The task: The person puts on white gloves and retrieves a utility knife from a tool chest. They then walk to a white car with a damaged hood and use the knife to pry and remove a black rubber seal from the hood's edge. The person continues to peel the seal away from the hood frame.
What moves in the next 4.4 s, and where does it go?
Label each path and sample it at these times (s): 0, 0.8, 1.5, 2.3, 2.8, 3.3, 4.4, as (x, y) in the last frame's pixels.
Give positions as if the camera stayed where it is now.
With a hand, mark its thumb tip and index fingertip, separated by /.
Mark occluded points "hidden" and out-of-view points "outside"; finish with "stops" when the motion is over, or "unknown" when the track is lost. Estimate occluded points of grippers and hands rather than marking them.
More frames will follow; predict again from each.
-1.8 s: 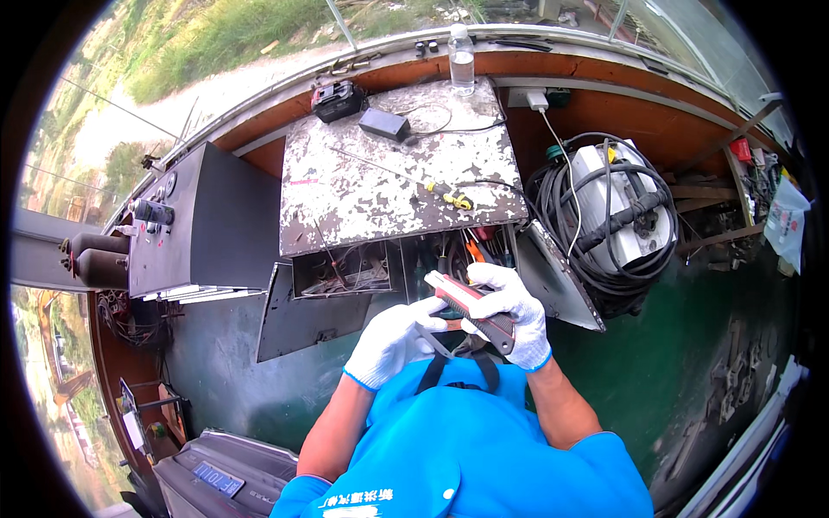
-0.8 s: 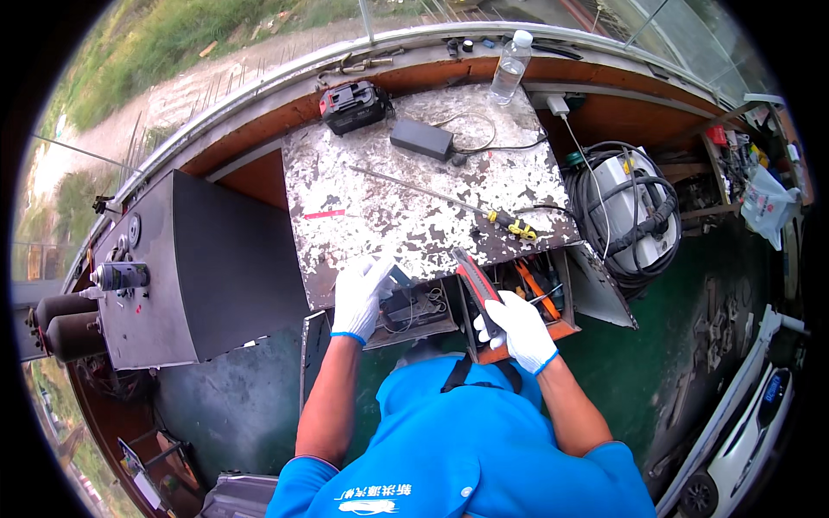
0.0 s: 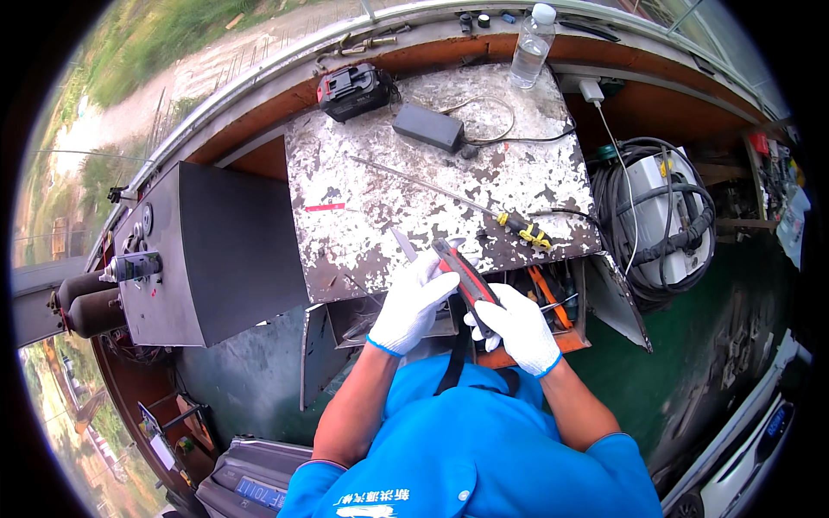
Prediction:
red and black utility knife: (468, 281) (482, 304) (481, 305) (466, 304) (467, 309) (463, 310) (415, 231)
left hand: (458, 275)/(450, 246) (476, 312)/(482, 276) (474, 307)/(480, 280) (456, 296)/(462, 277) (459, 300)/(466, 286) (458, 295)/(463, 274) (404, 209)/(404, 201)
right hand: (483, 306)/(475, 293) (492, 323)/(496, 330) (488, 315)/(484, 328) (477, 322)/(463, 313) (475, 325)/(463, 328) (486, 321)/(464, 327) (498, 323)/(485, 315)

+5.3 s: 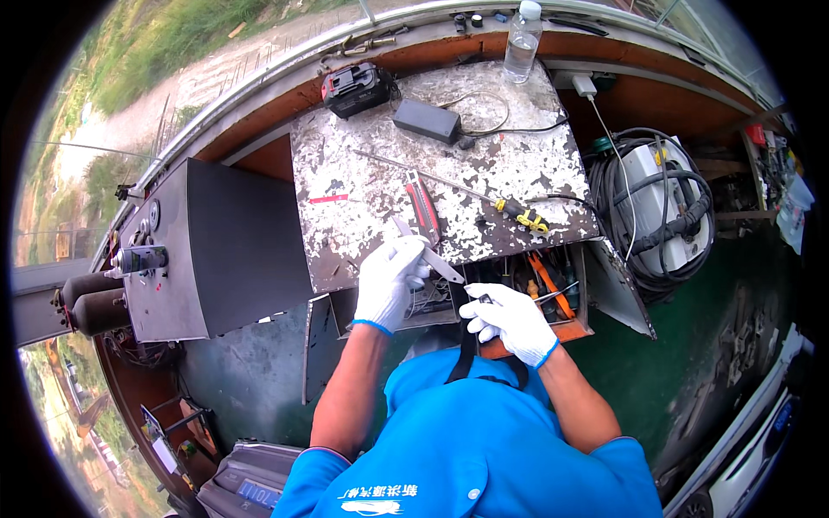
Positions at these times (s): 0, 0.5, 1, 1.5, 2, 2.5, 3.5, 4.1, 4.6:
red and black utility knife: (422, 208) (422, 208) (422, 208) (422, 208) (422, 208) (422, 208) (422, 208) (418, 197) (424, 227)
steel snap-off knife blade: (403, 228) (403, 228) (408, 248) (413, 269) (418, 290) (433, 295) (443, 304) (477, 277) (481, 278)
steel snap-off knife blade: (442, 265) (369, 211) stops
small black blade slider: (483, 299) (499, 294) (497, 288) (487, 298) (476, 309) (464, 320) (462, 316) hidden hidden
left hand: (415, 242)/(420, 242) (357, 209)/(348, 185) (418, 290)/(422, 259) (419, 294)/(423, 259) (405, 279)/(409, 280) (422, 280)/(429, 279) (436, 289)/(444, 283) (432, 200)/(391, 174) (418, 207)/(423, 200)
right hand: (481, 304)/(471, 289) (492, 297)/(487, 284) (492, 291)/(486, 279) (438, 280)/(438, 289) (443, 304)/(438, 300) (462, 331)/(454, 293) (462, 321)/(450, 316) (494, 292)/(485, 296) (500, 297)/(491, 296)

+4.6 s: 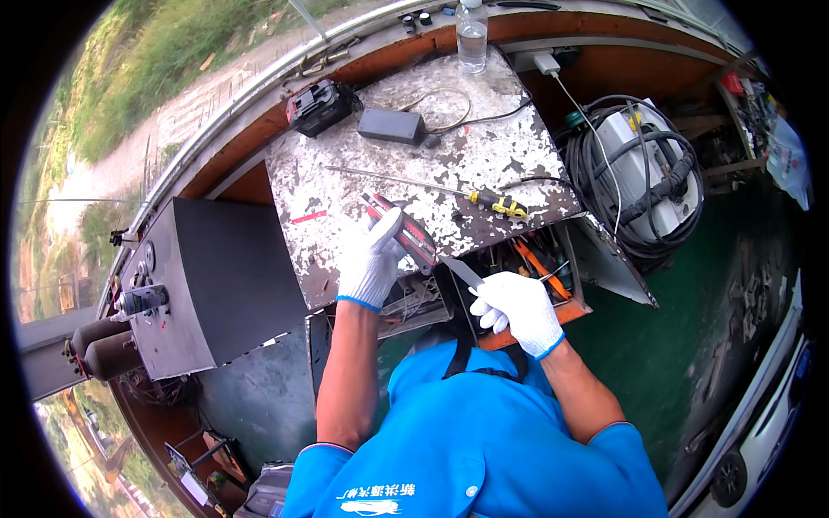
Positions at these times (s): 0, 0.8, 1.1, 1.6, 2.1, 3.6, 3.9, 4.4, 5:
red and black utility knife: (403, 231) (427, 260) (422, 262) (421, 266) (418, 265) (436, 278) (431, 300) (433, 312) (446, 310)
steel snap-off knife blade: (462, 272) hidden hidden hidden hidden hidden hidden hidden (403, 289)
left hand: (393, 212)/(398, 204) (425, 245)/(421, 239) (418, 247)/(416, 241) (415, 250)/(411, 247) (412, 249)/(407, 245) (436, 274)/(425, 256) (430, 315)/(437, 261) (444, 341)/(449, 285) (453, 339)/(466, 294)
right hand: (487, 289)/(478, 289) (470, 287)/(464, 277) (472, 304)/(462, 275) (475, 302)/(473, 271) (475, 296)/(472, 269) (478, 301)/(464, 292) (491, 334)/(460, 322) (482, 339)/(466, 337) (475, 329)/(463, 330)

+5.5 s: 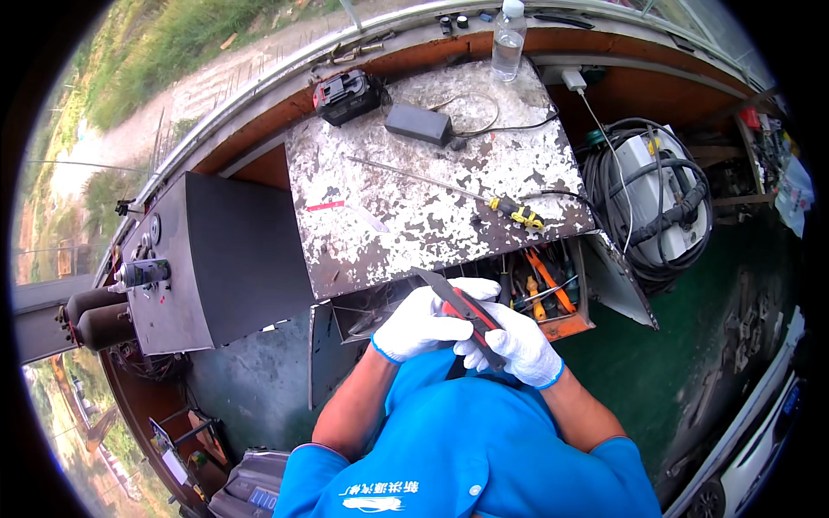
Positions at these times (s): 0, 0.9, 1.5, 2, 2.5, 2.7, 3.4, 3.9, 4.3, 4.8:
red and black utility knife: (466, 312) (595, 417) (642, 480) (638, 511) outside outside outside outside outside outside
steel snap-off knife blade: (426, 276) (610, 385) (661, 472) (646, 512) outside outside outside outside outside outside
left hand: (470, 333)/(489, 294) (593, 434)/(603, 407) (550, 347)/(545, 341) (671, 383)/(670, 384) (661, 439)/(658, 435) (653, 456)/(652, 451) outside outside outside outside
right hand: (493, 333)/(462, 315) (587, 437)/(583, 413) (642, 484)/(644, 475) (642, 513)/(641, 506) outside outside outside outside outside outside

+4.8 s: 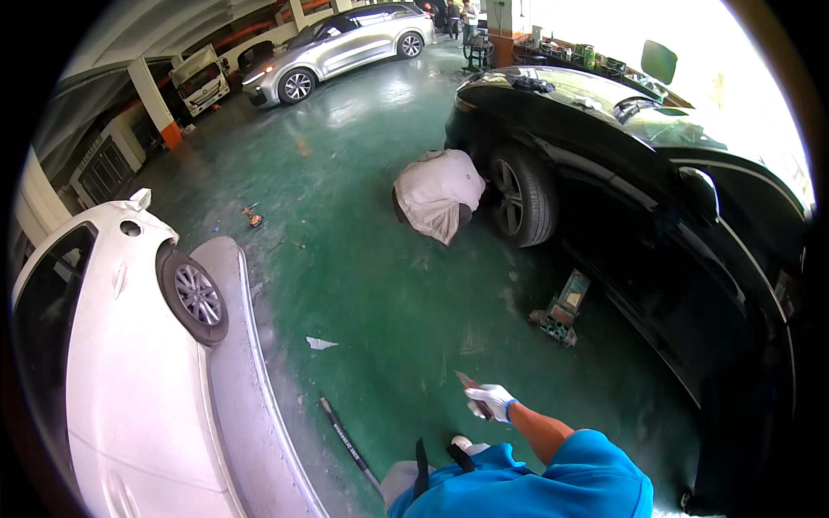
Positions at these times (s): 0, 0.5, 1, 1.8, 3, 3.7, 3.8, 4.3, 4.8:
red and black utility knife: (481, 400) (417, 328) (384, 253) (279, 172) (188, 186) (119, 206) (111, 212) (75, 233) (72, 237)
steel snap-off knife blade: (465, 379) (410, 311) (378, 242) (273, 169) (182, 191) (111, 213) (103, 218) (69, 236) (69, 247)
left hand: (381, 500)/(381, 503) (300, 418)/(299, 418) (269, 314)/(271, 319) (237, 242)/(237, 248) (140, 188)/(135, 193) (142, 201)/(139, 202) (143, 200)/(140, 201) (153, 185)/(154, 187) (141, 197)/(145, 197)
right hand: (471, 391)/(474, 398) (415, 319)/(419, 327) (375, 247)/(376, 253) (275, 167)/(276, 171) (184, 189)/(185, 192) (116, 207)/(117, 211) (109, 212)/(109, 217) (76, 230)/(77, 242) (71, 238)/(73, 244)

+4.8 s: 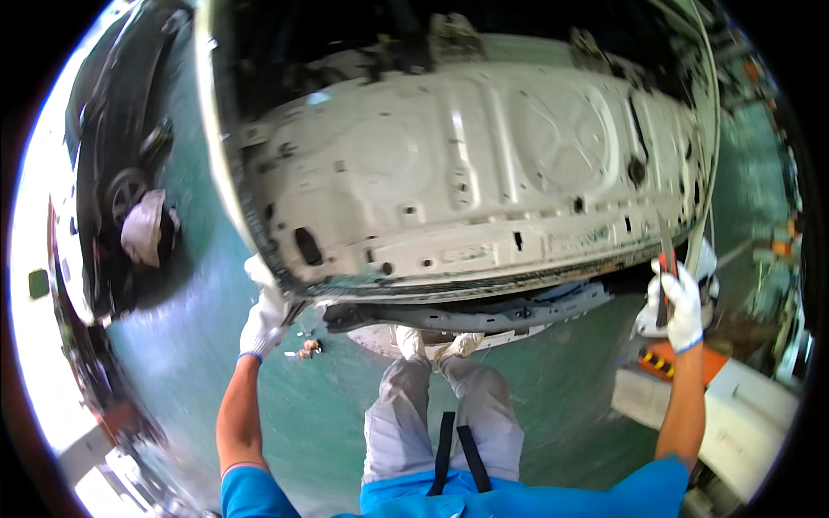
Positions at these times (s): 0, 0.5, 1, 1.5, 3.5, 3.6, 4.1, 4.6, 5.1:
red and black utility knife: (666, 285) (627, 277) (404, 179) (352, 192) (414, 139) (418, 135) (398, 129) stops
steel snap-off knife blade: (665, 234) (610, 194) (366, 137) (312, 173) (373, 113) (375, 118) (356, 126) (356, 132) (355, 136)
left hand: (286, 325)/(270, 310) (296, 327)/(277, 315) (292, 330)/(276, 318) (290, 342)/(271, 329) (258, 100)/(241, 110) (261, 104)/(247, 110) (260, 117)/(245, 119) (270, 110)/(241, 120) (276, 107)/(244, 115)
right hand: (665, 272)/(653, 262) (627, 254)/(611, 242) (384, 173)/(396, 173) (342, 193)/(340, 193) (403, 143)/(402, 140) (409, 145)/(411, 135) (397, 143)/(395, 118) stops

